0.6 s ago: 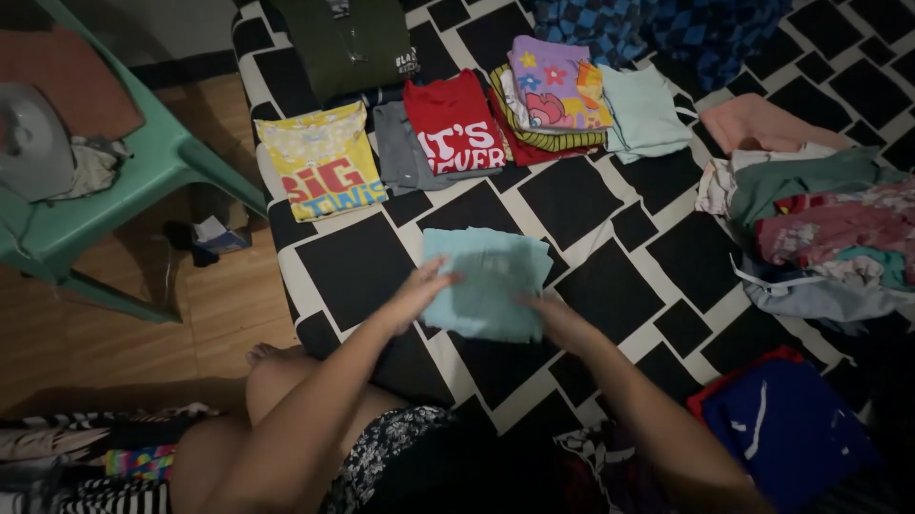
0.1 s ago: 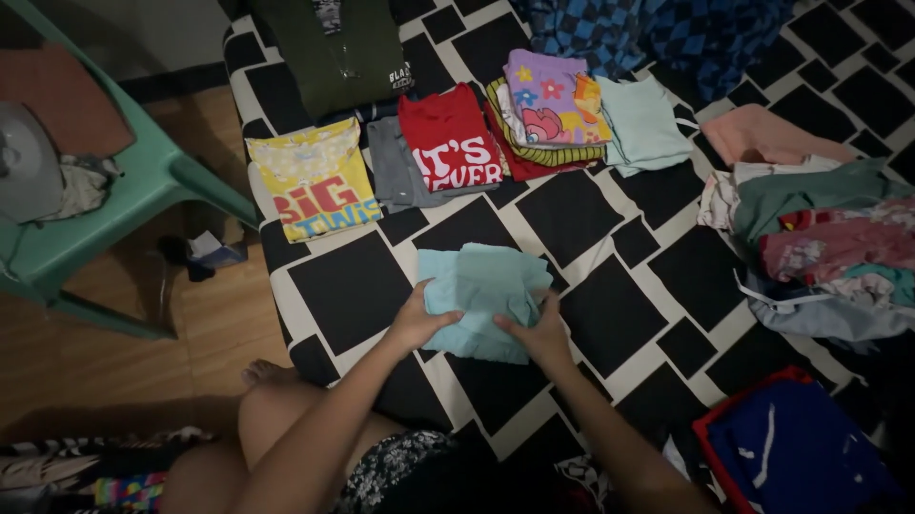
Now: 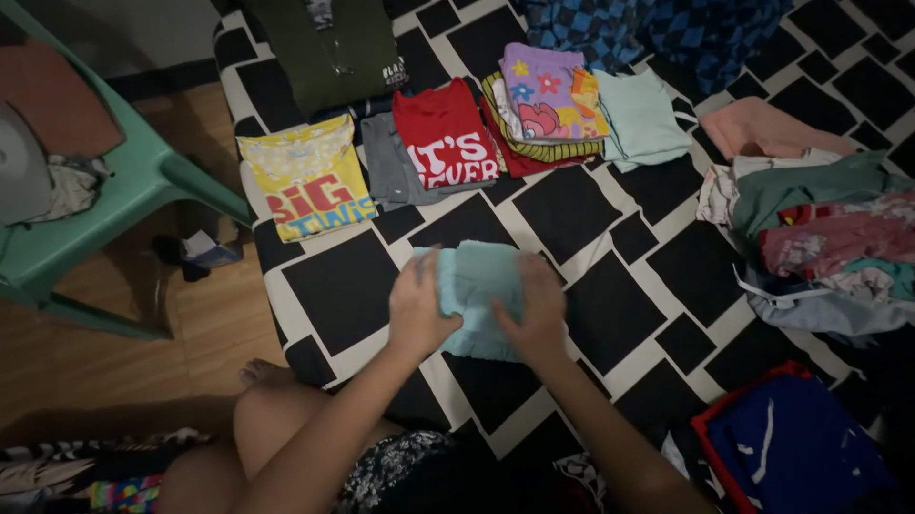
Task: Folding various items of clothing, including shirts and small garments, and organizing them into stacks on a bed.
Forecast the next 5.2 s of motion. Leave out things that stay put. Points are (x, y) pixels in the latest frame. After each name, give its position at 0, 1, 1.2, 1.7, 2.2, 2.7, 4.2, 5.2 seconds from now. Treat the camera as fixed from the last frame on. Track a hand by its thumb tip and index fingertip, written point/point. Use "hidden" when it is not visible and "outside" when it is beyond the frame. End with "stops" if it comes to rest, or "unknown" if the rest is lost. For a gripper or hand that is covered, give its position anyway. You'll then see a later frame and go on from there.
light teal folded garment: (480, 297) (481, 294) (479, 292) (489, 288) (505, 260) stops
purple floral folded garment: (552, 94) (552, 94) (552, 94) (552, 94) (552, 94) (552, 94) (551, 83) (634, 213)
left hand: (464, 316)/(435, 258) (477, 310)/(445, 268) (475, 312)/(436, 271) (477, 293)/(448, 267) (491, 279)/(461, 244) (500, 285)/(461, 247) (492, 279)/(461, 257) (492, 284)/(466, 259)
right hand: (491, 303)/(516, 258) (487, 313)/(499, 272) (490, 311)/(533, 277) (510, 270)/(554, 258) (531, 245)/(561, 216) (488, 259)/(498, 224) (561, 97)/(553, 100) (585, 142)/(577, 147)

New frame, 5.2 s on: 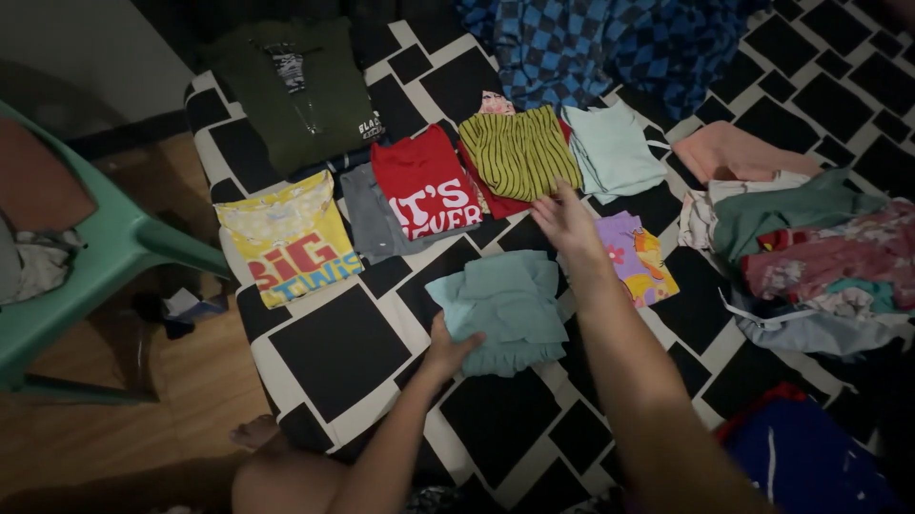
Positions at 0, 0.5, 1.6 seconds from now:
yellow-green striped garment: (519, 151) (521, 146) (772, 491)
left hand: (483, 336)/(455, 308) (484, 329)/(453, 305) (462, 340)/(439, 327)
right hand: (566, 184)/(558, 187) (532, 161)/(530, 147) outside/(824, 513)

